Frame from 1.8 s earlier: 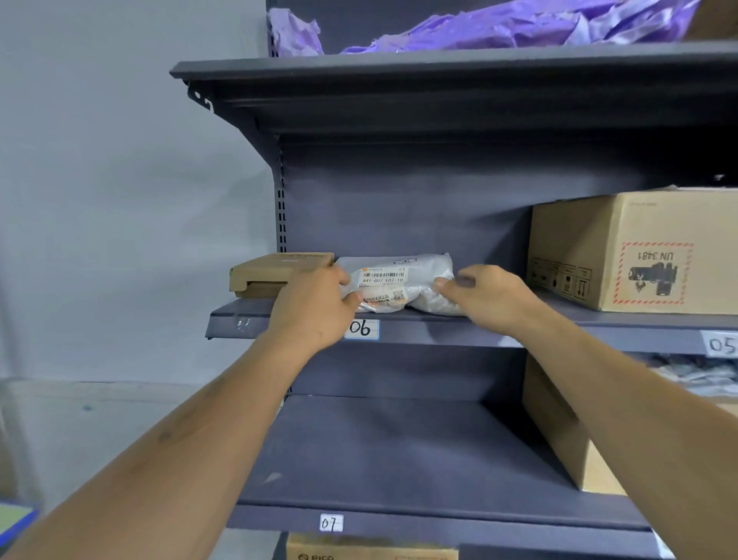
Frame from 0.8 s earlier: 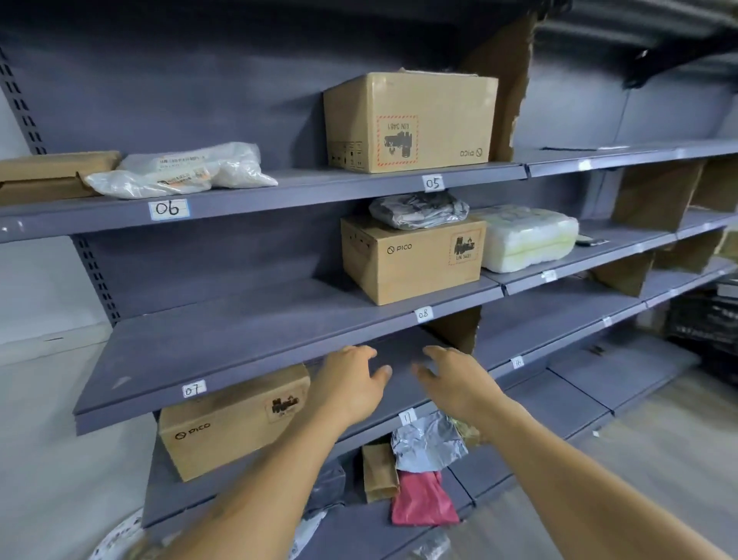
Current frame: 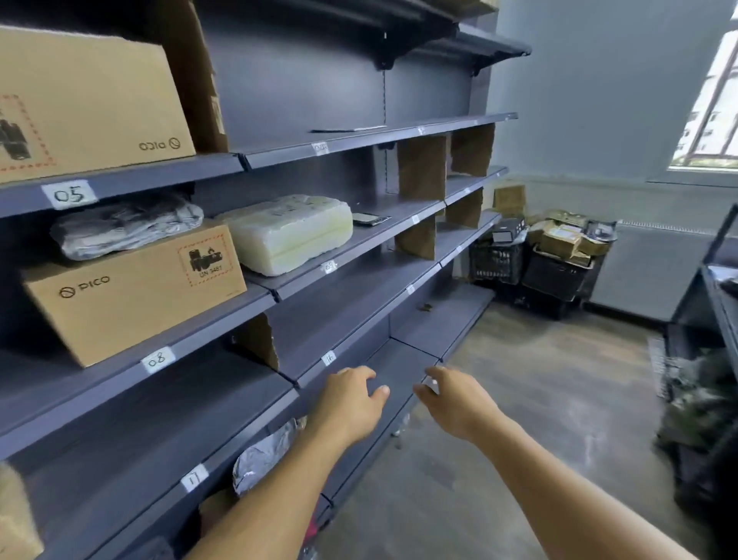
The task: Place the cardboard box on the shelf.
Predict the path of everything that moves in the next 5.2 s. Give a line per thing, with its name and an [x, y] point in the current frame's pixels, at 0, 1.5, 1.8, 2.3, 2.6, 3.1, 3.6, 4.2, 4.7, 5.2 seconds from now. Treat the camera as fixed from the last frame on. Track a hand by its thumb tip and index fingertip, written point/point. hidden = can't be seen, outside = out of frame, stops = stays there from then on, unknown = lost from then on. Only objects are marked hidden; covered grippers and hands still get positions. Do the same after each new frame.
left hand: [384, 382]/[372, 369] [538, 253]/[531, 253] [558, 247]/[550, 248] [568, 219]/[563, 220] [567, 216]/[562, 218] [577, 204]/[571, 206] [564, 203]/[560, 206] [548, 192]/[545, 195] [536, 184]/[532, 187] [522, 185]/[517, 189]
right hand: [417, 381]/[428, 383] [563, 256]/[569, 258] [577, 252]/[583, 254] [585, 226]/[593, 229] [586, 225]/[592, 228] [593, 213]/[594, 219] [580, 209]/[582, 214] [563, 196]/[568, 199] [548, 186]/[549, 190] [529, 186]/[531, 190]

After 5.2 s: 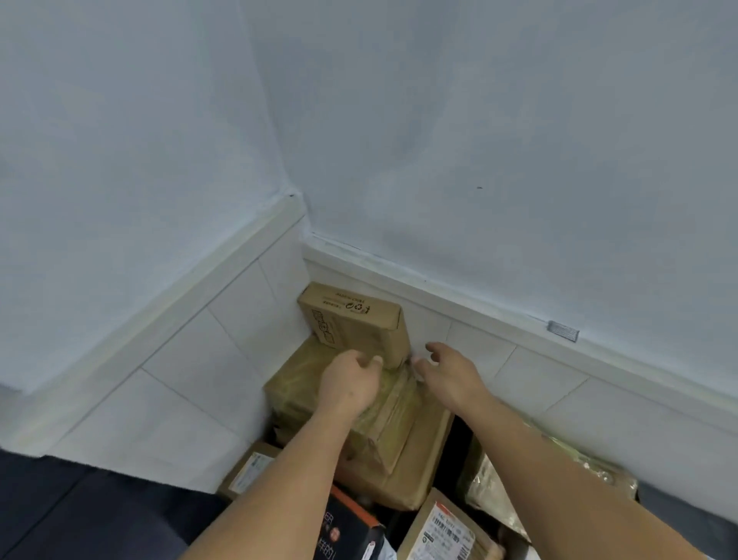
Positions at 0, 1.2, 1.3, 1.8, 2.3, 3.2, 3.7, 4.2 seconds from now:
flat brown cardboard box with printed text and 07 sticker: [354, 324] [347, 358] [354, 364] [406, 407] outside hidden hidden hidden
left hand: [378, 353]/[364, 351] [351, 373]/[342, 367] [352, 389]/[350, 374] [371, 496]/[385, 470] outside unknown
right hand: [413, 353]/[427, 340] [394, 369]/[399, 365] [406, 375]/[405, 371] [489, 456]/[479, 430] outside unknown

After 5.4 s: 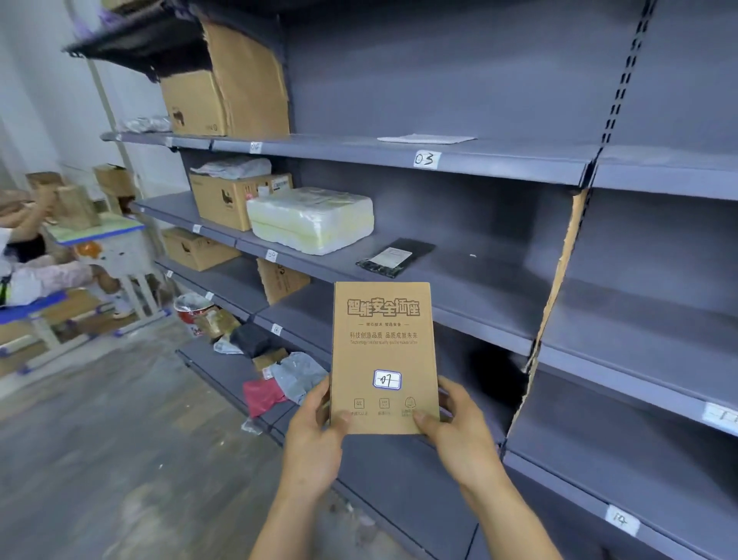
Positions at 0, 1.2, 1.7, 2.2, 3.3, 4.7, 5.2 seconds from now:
flat brown cardboard box with printed text and 07 sticker: [384, 357] [202, 273] [171, 248] [150, 229] [135, 198] [158, 188] [168, 187]
left hand: [341, 419]/[344, 377] [167, 310]/[167, 286] [144, 280]/[142, 262] [127, 255]/[126, 239] [111, 214]/[115, 203] [142, 190]/[148, 191] [152, 187]/[157, 188]
right hand: [421, 417]/[423, 378] [221, 303]/[223, 281] [190, 272]/[188, 254] [168, 251]/[167, 235] [138, 213]/[143, 204] [152, 191]/[155, 193] [163, 189]/[167, 191]

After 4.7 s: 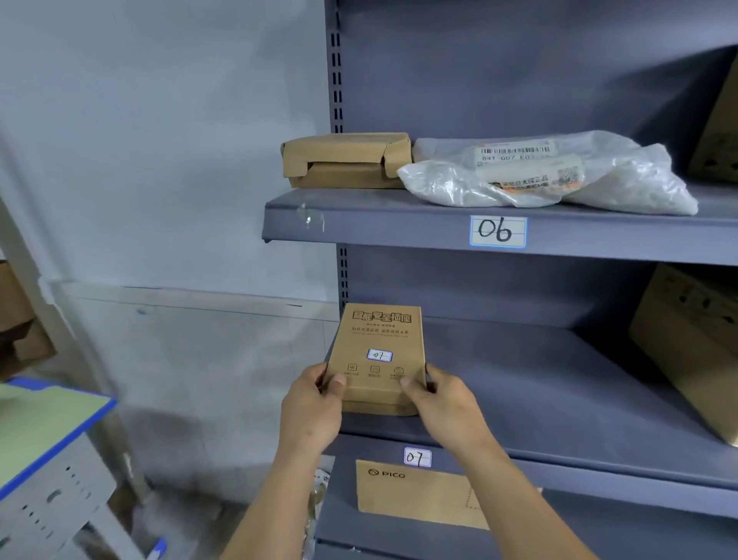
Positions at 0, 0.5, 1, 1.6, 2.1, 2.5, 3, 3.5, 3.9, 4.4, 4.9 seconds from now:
flat brown cardboard box with printed text and 07 sticker: [378, 352] [380, 336] [380, 330] [377, 336] [377, 336] [377, 336] hidden hidden hidden hidden hidden
left hand: [338, 373]/[340, 368] [342, 350]/[343, 345] [343, 343]/[341, 341] [348, 398]/[333, 380] [492, 532]/[478, 488] outside outside unknown
right hand: [407, 375]/[403, 374] [407, 352]/[403, 352] [405, 346]/[402, 345] [428, 396]/[442, 377] [528, 544]/[540, 523] outside outside unknown

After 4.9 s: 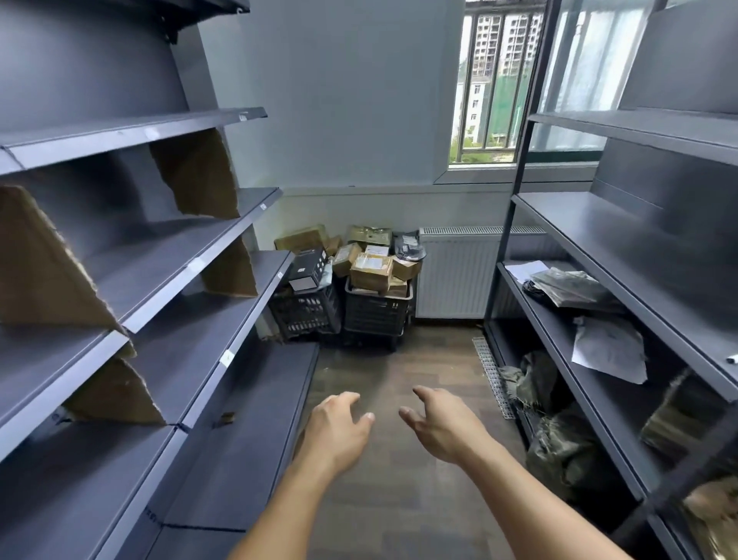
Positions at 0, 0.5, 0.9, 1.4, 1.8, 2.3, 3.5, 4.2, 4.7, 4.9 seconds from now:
tape-wrapped cardboard box with white shipping label: [371, 270] [371, 270] [371, 270] [371, 270] [371, 270] [371, 270] [380, 241] [380, 179] [370, 158] [364, 155]
left hand: [371, 408]/[357, 387] [358, 297]/[352, 291] [363, 272]/[357, 269] [370, 245]/[364, 245] [367, 244]/[362, 245] [360, 248]/[356, 250] [368, 237]/[365, 238] [366, 179]/[362, 179] [354, 158]/[351, 157] [349, 157]/[344, 152]
right hand: [402, 405]/[415, 392] [380, 300]/[393, 295] [383, 276]/[392, 279] [390, 247]/[396, 251] [390, 249]/[397, 253] [386, 256]/[390, 260] [396, 239]/[392, 240] [401, 178]/[395, 176] [393, 160]/[387, 152] [386, 160]/[380, 150]

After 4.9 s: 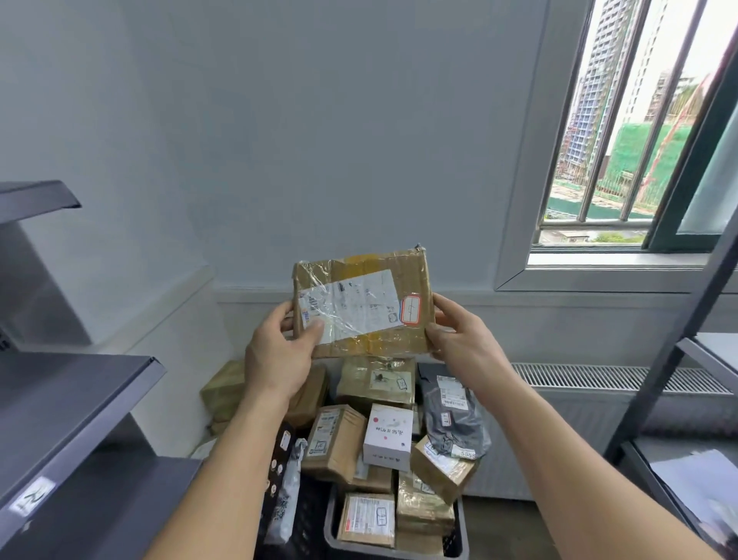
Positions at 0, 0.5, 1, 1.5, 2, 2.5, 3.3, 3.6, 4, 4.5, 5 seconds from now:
tape-wrapped cardboard box with white shipping label: [363, 305] [373, 326] [394, 323] [419, 359] [341, 526] hidden hidden hidden hidden hidden hidden
left hand: [319, 316]/[306, 297] [304, 316]/[299, 288] [390, 356]/[368, 314] [421, 435]/[377, 387] outside unknown
right hand: [426, 323]/[410, 297] [427, 323]/[432, 307] [452, 359]/[443, 365] [475, 414]/[466, 389] outside/[402, 483] outside unknown

